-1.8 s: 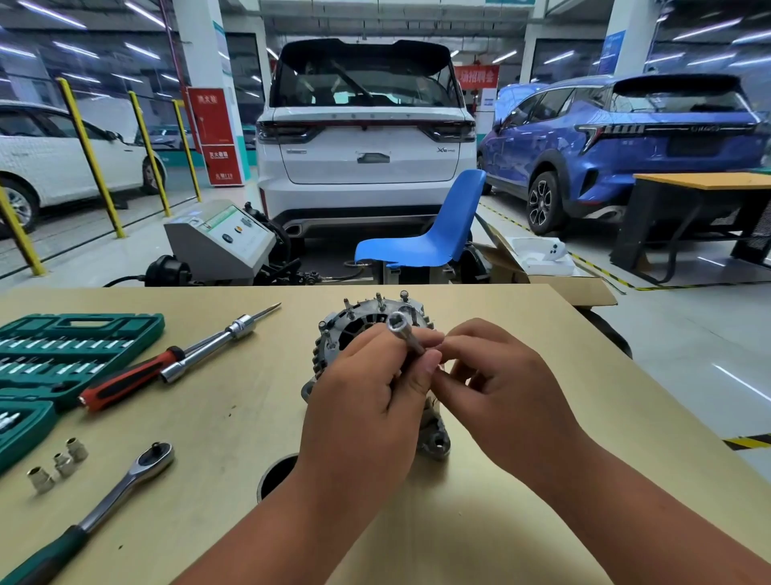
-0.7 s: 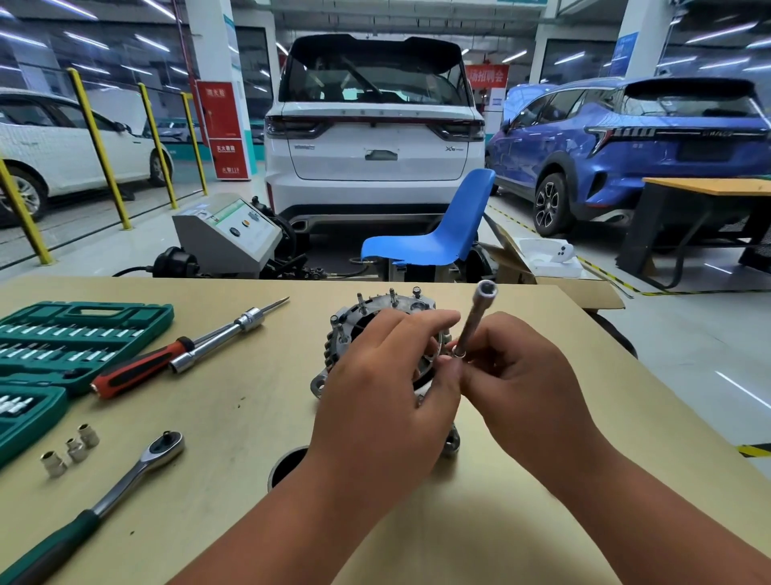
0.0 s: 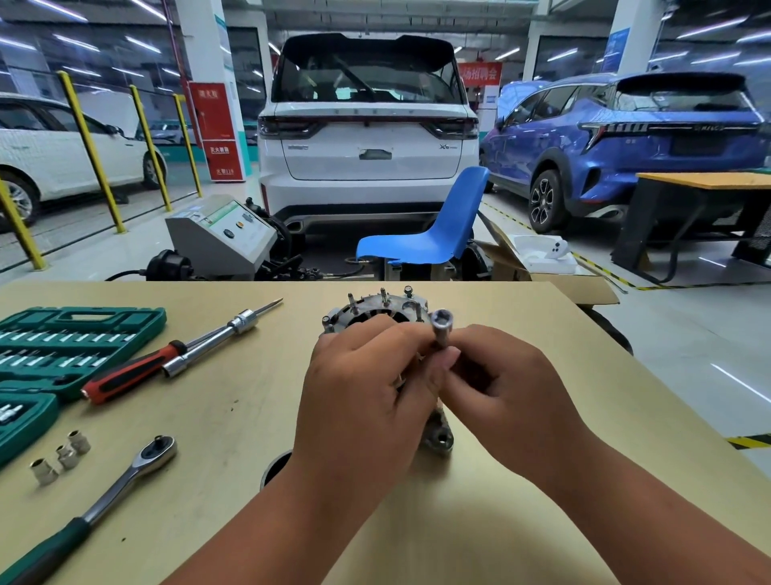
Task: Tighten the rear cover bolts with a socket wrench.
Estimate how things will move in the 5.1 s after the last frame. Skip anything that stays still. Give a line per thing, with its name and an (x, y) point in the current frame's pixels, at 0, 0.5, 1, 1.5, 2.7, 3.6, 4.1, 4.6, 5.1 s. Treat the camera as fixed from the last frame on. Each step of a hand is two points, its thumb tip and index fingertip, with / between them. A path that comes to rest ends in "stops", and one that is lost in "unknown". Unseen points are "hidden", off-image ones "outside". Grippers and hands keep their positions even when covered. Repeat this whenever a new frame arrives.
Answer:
chrome socket extension bar: (442, 334) (442, 356) (433, 335) (509, 303) (574, 276) (524, 257) (441, 241) (435, 241) (406, 254)
silver alternator: (377, 347) (377, 347) (377, 347) (399, 353) (418, 406) (412, 403) (415, 413) stops
left hand: (443, 342)/(441, 338) (452, 356)/(443, 350) (460, 364)/(437, 300) (457, 360)/(395, 272) (396, 444)/(439, 318) (396, 395)/(423, 287) (391, 366)/(402, 272) (455, 245)/(427, 279) (440, 246)/(423, 287)
right hand: (430, 359)/(418, 361) (439, 373)/(443, 372) (437, 369)/(434, 365) (464, 329)/(458, 338) (541, 273)/(505, 296) (493, 267)/(472, 299) (444, 288)/(425, 309) (443, 314)/(437, 315) (453, 315)/(442, 317)

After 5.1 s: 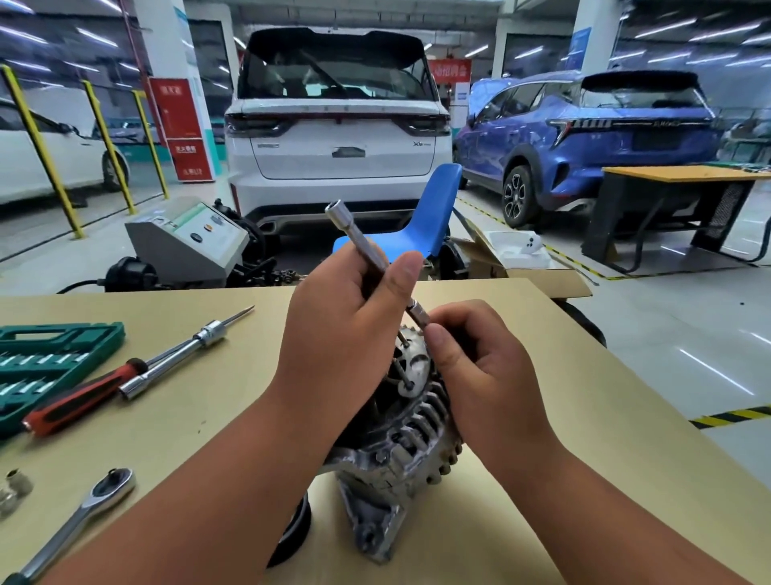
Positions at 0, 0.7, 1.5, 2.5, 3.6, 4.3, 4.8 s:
chrome socket extension bar: (378, 261) (376, 267) (381, 259) (373, 263) (399, 252) stops
left hand: (413, 251)/(398, 296) (418, 273)/(410, 268) (393, 252)/(395, 289) (407, 253)/(385, 306) (409, 264)/(412, 291) (407, 264)/(409, 292) (404, 264)/(406, 290)

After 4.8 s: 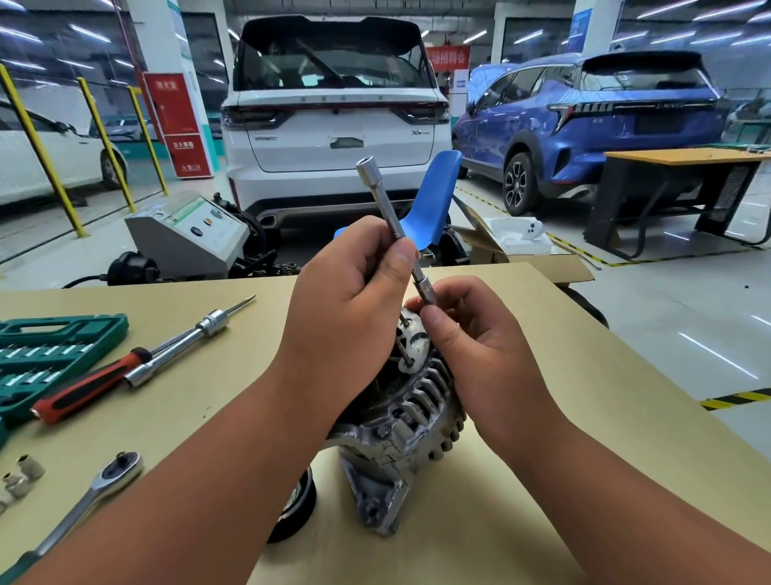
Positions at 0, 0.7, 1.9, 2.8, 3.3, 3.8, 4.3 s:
right hand: (425, 306)/(415, 305) (443, 294)/(411, 308) (419, 314)/(416, 309) (438, 297)/(414, 310) stops

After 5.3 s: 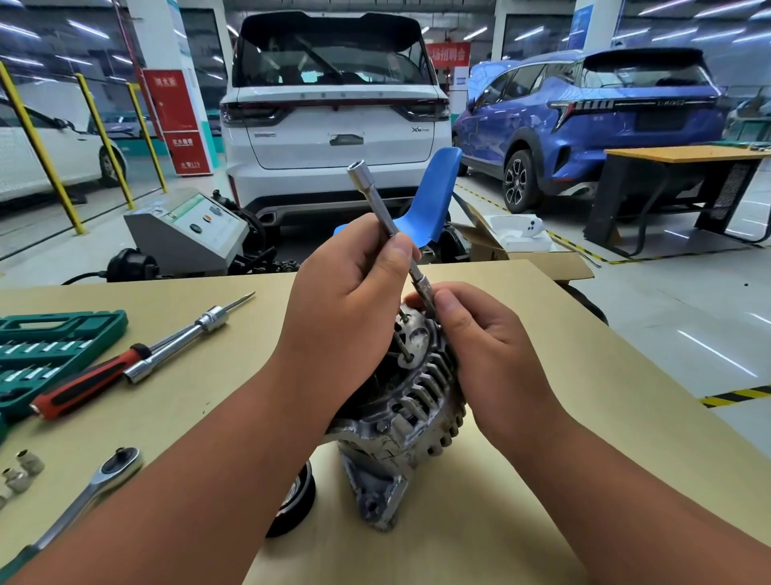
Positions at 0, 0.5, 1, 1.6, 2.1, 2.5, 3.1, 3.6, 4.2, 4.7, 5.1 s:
chrome socket extension bar: (392, 230) (390, 232) (382, 239) (376, 243) (370, 251) (380, 242) (377, 242) (374, 248) (375, 245) (382, 239) (391, 234)
right hand: (438, 291)/(409, 302) (441, 291)/(412, 304) (440, 291)/(410, 305) (433, 295)/(408, 305) (421, 308)/(404, 299) (423, 302)/(408, 301) (427, 301)/(407, 300) (424, 305)/(409, 303) (426, 298)/(411, 302) stops

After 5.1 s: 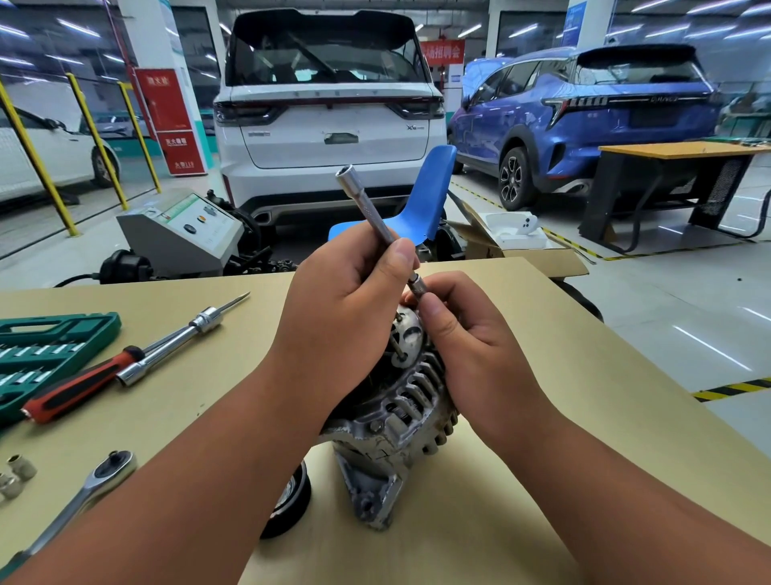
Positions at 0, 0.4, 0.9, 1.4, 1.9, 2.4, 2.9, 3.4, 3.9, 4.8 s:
chrome socket extension bar: (383, 232) (377, 236) (372, 241) stops

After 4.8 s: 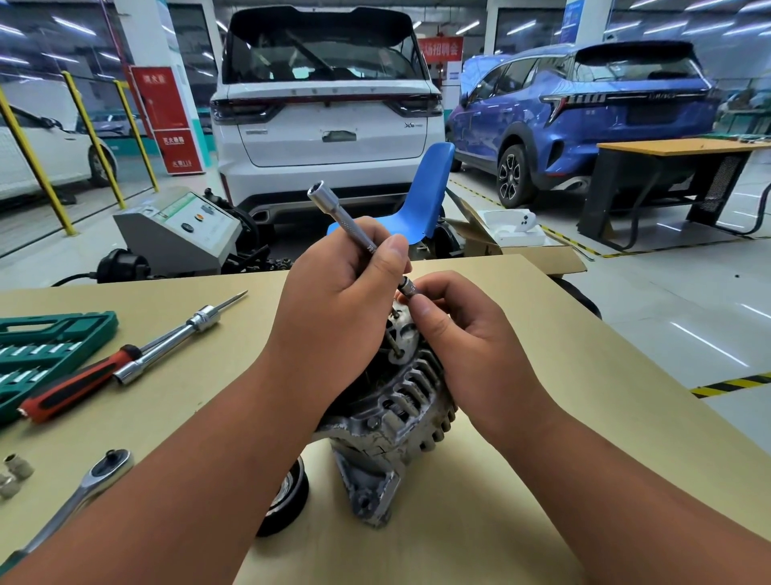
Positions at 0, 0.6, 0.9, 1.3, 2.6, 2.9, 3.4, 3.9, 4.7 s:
left hand: (394, 236)/(400, 271) (394, 237)/(400, 271) (394, 238)/(400, 270) (394, 238)/(400, 272) (393, 240)/(399, 271) (393, 240)/(401, 272) (393, 241)/(399, 272) (394, 243)/(400, 271) (405, 237)/(384, 188)

